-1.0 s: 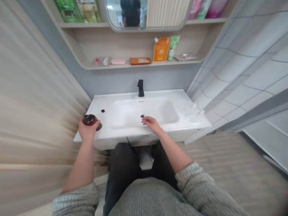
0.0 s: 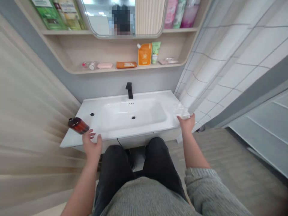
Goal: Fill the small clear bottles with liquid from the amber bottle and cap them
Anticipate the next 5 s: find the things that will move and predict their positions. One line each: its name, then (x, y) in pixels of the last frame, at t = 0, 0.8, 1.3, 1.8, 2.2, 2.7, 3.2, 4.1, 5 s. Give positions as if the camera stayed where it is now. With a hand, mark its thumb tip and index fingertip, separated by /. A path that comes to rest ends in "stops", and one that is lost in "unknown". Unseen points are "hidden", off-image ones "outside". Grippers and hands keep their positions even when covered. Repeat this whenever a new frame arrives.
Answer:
small clear square bottle: (185, 115) (132, 139) (130, 138) (134, 140) (136, 141) (135, 141) (135, 139) (131, 138) (134, 139)
white pump cap with tube: (188, 110) (132, 133) (131, 133) (134, 135) (138, 136) (136, 134) (136, 134) (130, 133) (136, 129)
left hand: (100, 135)/(92, 130) (134, 145)/(130, 131) (134, 145)/(126, 131) (137, 148)/(130, 132) (138, 150)/(131, 133) (137, 148)/(130, 133) (138, 148)/(130, 132) (136, 145)/(126, 132) (138, 147)/(129, 134)
right hand: (179, 115)/(190, 111) (133, 146)/(134, 132) (128, 137)/(130, 132) (136, 138)/(136, 122) (138, 140)/(140, 127) (133, 144)/(135, 126) (133, 144)/(135, 124) (130, 138)/(131, 119) (134, 134)/(136, 124)

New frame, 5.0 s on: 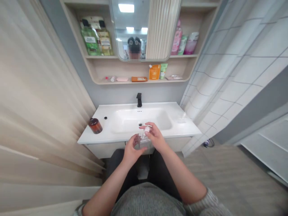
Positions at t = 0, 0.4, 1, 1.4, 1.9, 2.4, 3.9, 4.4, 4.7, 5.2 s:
amber bottle: (95, 125) (95, 125) (95, 125) (95, 125) (95, 125) (95, 125) (95, 125) (105, 116) (125, 112) (129, 113)
small clear square bottle: (143, 141) (143, 143) (135, 130) (128, 123) (132, 127) (133, 127) (140, 124) (140, 124) (141, 118) (139, 116)
white pump cap with tube: (147, 129) (173, 121) (188, 127) (183, 128) (183, 128) (183, 125) hidden hidden hidden hidden
left hand: (146, 148)/(138, 136) (145, 148)/(138, 136) (137, 134)/(132, 126) (131, 128)/(127, 122) (134, 131)/(129, 124) (134, 131)/(130, 124) (102, 125)/(85, 122) (111, 118)/(103, 113) (129, 115)/(125, 107) (131, 118)/(130, 111)
right hand: (145, 132)/(146, 125) (173, 120)/(175, 116) (186, 126)/(190, 127) (181, 127)/(184, 126) (181, 128)/(182, 126) (180, 125)/(180, 123) (138, 127)/(141, 121) (138, 128)/(141, 122) (140, 121)/(142, 116) (139, 119)/(139, 114)

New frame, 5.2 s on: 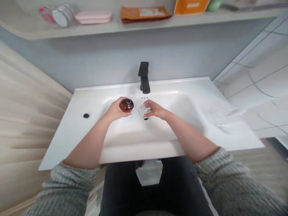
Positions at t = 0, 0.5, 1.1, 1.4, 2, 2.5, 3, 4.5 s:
amber bottle: (126, 106) (128, 108) (130, 109) stops
left hand: (130, 114)/(128, 101) (132, 116)/(130, 103) (132, 116)/(133, 104) stops

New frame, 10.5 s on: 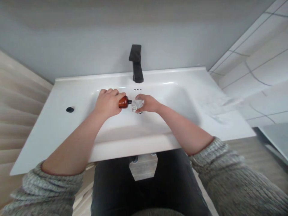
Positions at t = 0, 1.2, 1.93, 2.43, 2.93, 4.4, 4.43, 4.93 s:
amber bottle: (122, 102) (122, 102) (122, 102) (122, 102) (121, 100) hidden hidden (29, 142)
small clear square bottle: (138, 104) (138, 104) (138, 104) (138, 104) (138, 103) (216, 138) (224, 141) (284, 190)
right hand: (137, 112)/(136, 101) (137, 112)/(135, 100) (137, 112)/(136, 101) (137, 112)/(135, 100) (136, 111)/(135, 99) (216, 160)/(215, 122) (222, 164)/(221, 125) (279, 215)/(277, 169)

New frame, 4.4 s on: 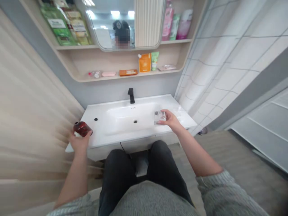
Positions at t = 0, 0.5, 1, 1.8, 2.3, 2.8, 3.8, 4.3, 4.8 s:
small clear square bottle: (160, 117) (180, 130) (197, 134) (163, 133) (148, 140) (147, 147) (146, 153) stops
white pump cap with tube: hidden hidden hidden (153, 121) (137, 128) (142, 142) (143, 151) (140, 156) (141, 155)
right hand: (158, 123)/(160, 113) (177, 136)/(180, 125) (193, 139)/(197, 130) (160, 139)/(163, 128) (145, 148)/(148, 133) (142, 156)/(145, 140) (141, 165)/(144, 146) stops

